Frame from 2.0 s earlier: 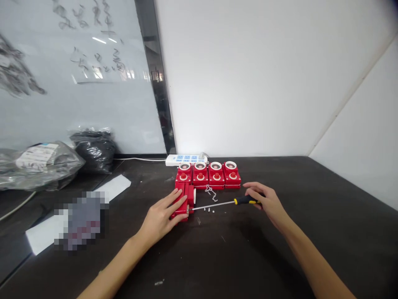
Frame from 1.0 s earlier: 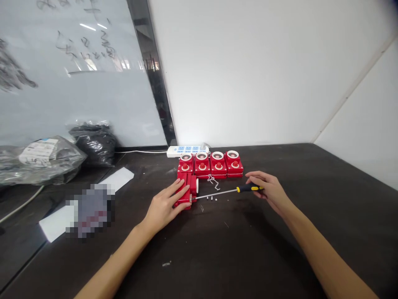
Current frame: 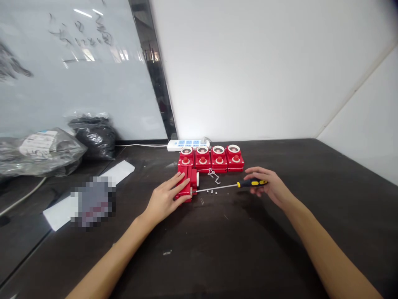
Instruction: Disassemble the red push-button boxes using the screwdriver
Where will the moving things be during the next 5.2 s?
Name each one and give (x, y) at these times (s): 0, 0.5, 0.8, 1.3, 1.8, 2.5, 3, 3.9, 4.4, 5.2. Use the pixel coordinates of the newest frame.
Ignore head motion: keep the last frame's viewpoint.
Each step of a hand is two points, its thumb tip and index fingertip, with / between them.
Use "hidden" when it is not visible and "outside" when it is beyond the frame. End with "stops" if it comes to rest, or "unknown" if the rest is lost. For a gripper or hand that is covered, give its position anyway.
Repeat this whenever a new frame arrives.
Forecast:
black and yellow screwdriver: (238, 184) (238, 184) (241, 182) (240, 183) (242, 184) (249, 179) (250, 177) (252, 175) (251, 175) (233, 190)
left hand: (187, 197)/(189, 180) (187, 196)/(189, 181) (187, 197)/(189, 181) (188, 197)/(189, 181) (188, 197)/(189, 181) (205, 209)/(207, 207) (205, 200)/(206, 199) (204, 186)/(204, 191) (199, 181)/(200, 178) unknown
right hand: (251, 174)/(247, 172) (251, 172)/(247, 171) (254, 172)/(252, 170) (252, 172)/(250, 171) (254, 173)/(252, 171) (264, 170)/(263, 168) (265, 169)/(265, 168) (267, 167)/(269, 167) (267, 168)/(268, 167) (245, 178)/(243, 177)

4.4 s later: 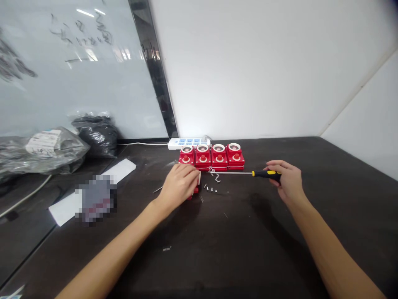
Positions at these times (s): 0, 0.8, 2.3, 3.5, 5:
black and yellow screwdriver: (252, 174) (233, 188) (234, 190) (231, 189) (236, 187)
right hand: (268, 166)/(269, 165) (245, 176)/(244, 175) (242, 177)/(242, 182) (243, 174)/(243, 182) (245, 182)/(246, 184)

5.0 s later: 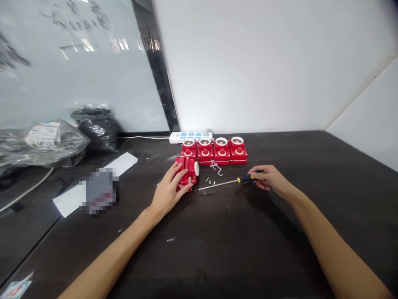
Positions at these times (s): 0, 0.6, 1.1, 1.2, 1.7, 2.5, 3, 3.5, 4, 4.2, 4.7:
right hand: (247, 175)/(248, 177) (245, 175)/(246, 177) (245, 175)/(247, 177) (245, 175)/(247, 177) (245, 175)/(247, 178) (246, 175)/(247, 178) (245, 175)/(247, 178) (246, 173)/(246, 173) (247, 175)/(244, 175) (248, 177)/(245, 174) (248, 165)/(244, 169)

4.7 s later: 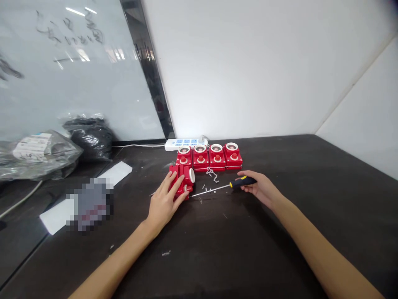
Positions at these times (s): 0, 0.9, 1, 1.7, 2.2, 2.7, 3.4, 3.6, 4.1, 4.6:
right hand: (243, 171)/(240, 176) (243, 175)/(242, 182) (242, 177)/(241, 182) (240, 181)/(238, 185) (243, 180)/(237, 177) (243, 173)/(242, 182) (244, 179)/(238, 178) (244, 178)/(239, 173) (246, 179)/(240, 172) (246, 179)/(240, 176)

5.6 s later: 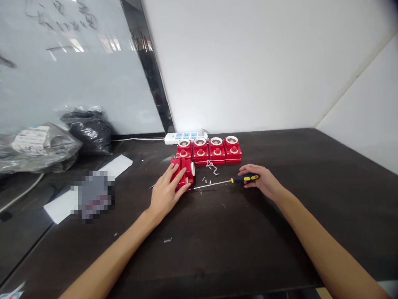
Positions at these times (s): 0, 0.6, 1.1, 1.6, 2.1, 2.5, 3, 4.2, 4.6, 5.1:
black and yellow screwdriver: (231, 180) (231, 179) (231, 181) (235, 179) (233, 179) (232, 180) (232, 180) (242, 171) (247, 165) (247, 164)
left hand: (188, 185)/(185, 170) (189, 185)/(186, 170) (188, 185)/(186, 170) (188, 185)/(186, 170) (188, 185)/(186, 170) (188, 185)/(187, 170) (188, 185)/(187, 170) (198, 180)/(197, 174) (201, 170)/(203, 172) (207, 172)/(207, 176)
right hand: (243, 170)/(241, 171) (242, 173)/(242, 170) (243, 169)/(242, 171) (245, 166)/(246, 169) (244, 166)/(245, 169) (242, 167)/(244, 170) (243, 167)/(244, 170) (255, 160)/(256, 163) (262, 159)/(264, 161) (264, 159)/(266, 161)

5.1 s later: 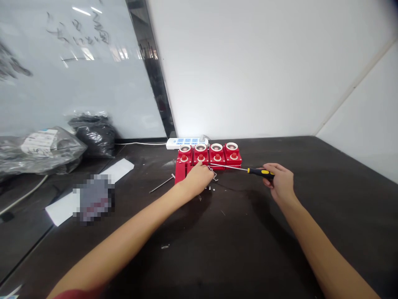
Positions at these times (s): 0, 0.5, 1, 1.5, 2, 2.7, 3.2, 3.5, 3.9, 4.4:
black and yellow screwdriver: (247, 170) (246, 172) (237, 176) (229, 180) stops
red push-button box: (183, 174) (183, 174) (185, 181) (185, 181) (185, 180) (186, 184) (185, 190) (182, 190) stops
left hand: (207, 178)/(207, 182) (210, 179)/(208, 181) (186, 177)/(188, 172) (182, 184)/(183, 175) (185, 185)/(183, 174) (178, 187)/(178, 173) (172, 183)/(174, 176) (176, 187)/(175, 169) (176, 186)/(174, 171) (179, 187)/(178, 169)
right hand: (264, 166)/(266, 168) (262, 166)/(264, 169) (250, 169)/(251, 172) (241, 186)/(237, 178) (224, 180)/(221, 178) (188, 172)/(192, 170) (183, 172)/(184, 174) (182, 178)/(176, 179) (183, 185)/(181, 168) (179, 185)/(178, 172)

